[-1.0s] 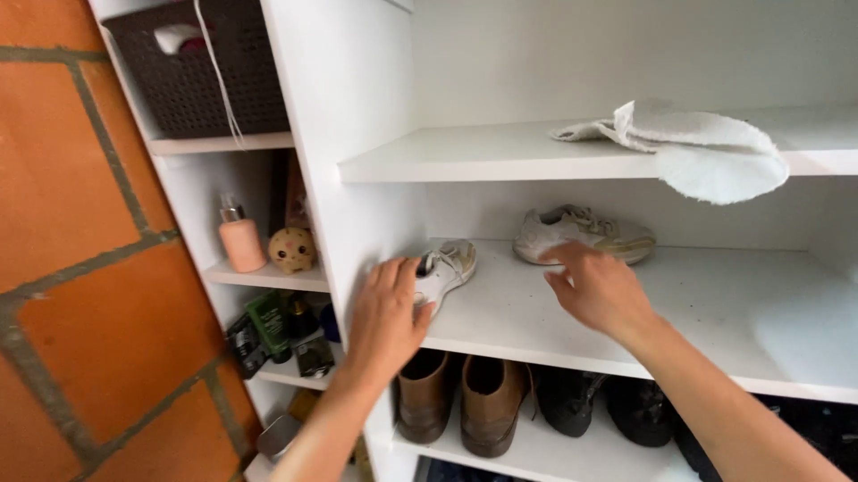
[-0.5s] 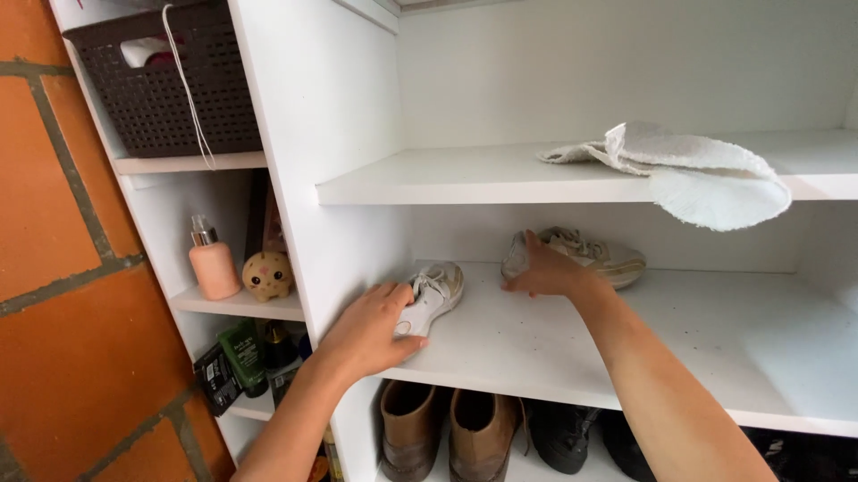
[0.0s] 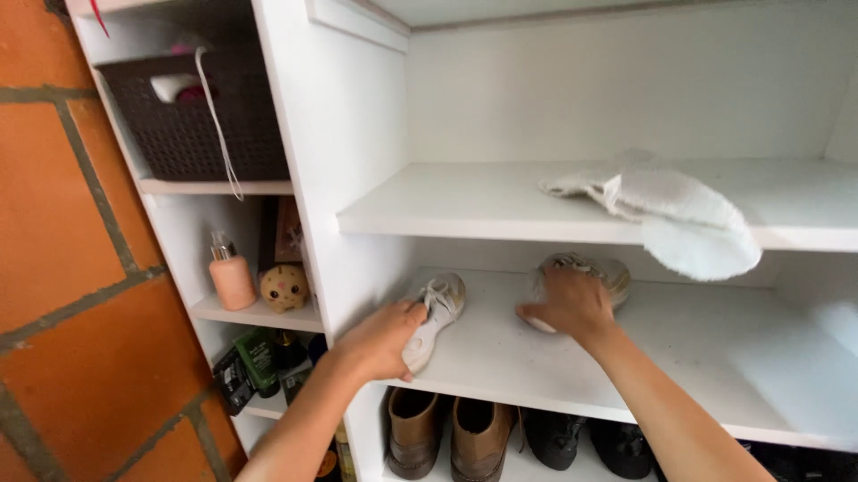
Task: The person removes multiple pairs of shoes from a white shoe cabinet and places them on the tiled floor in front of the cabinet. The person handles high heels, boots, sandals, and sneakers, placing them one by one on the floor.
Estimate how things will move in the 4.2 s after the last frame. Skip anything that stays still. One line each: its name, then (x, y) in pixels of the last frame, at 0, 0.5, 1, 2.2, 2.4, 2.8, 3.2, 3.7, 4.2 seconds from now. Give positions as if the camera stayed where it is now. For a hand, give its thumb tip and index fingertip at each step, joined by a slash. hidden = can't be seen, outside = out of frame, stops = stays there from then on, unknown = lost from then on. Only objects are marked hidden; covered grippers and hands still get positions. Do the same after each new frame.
white and beige sneaker: (429, 321) (447, 330) outside outside outside outside outside outside outside
white and beige sneaker: (579, 284) (564, 339) outside outside outside outside outside outside outside
left hand: (405, 384)/(425, 320) (438, 424)/(439, 376) outside unknown
right hand: (517, 314)/(549, 283) (535, 440)/(568, 406) outside outside outside outside outside outside outside

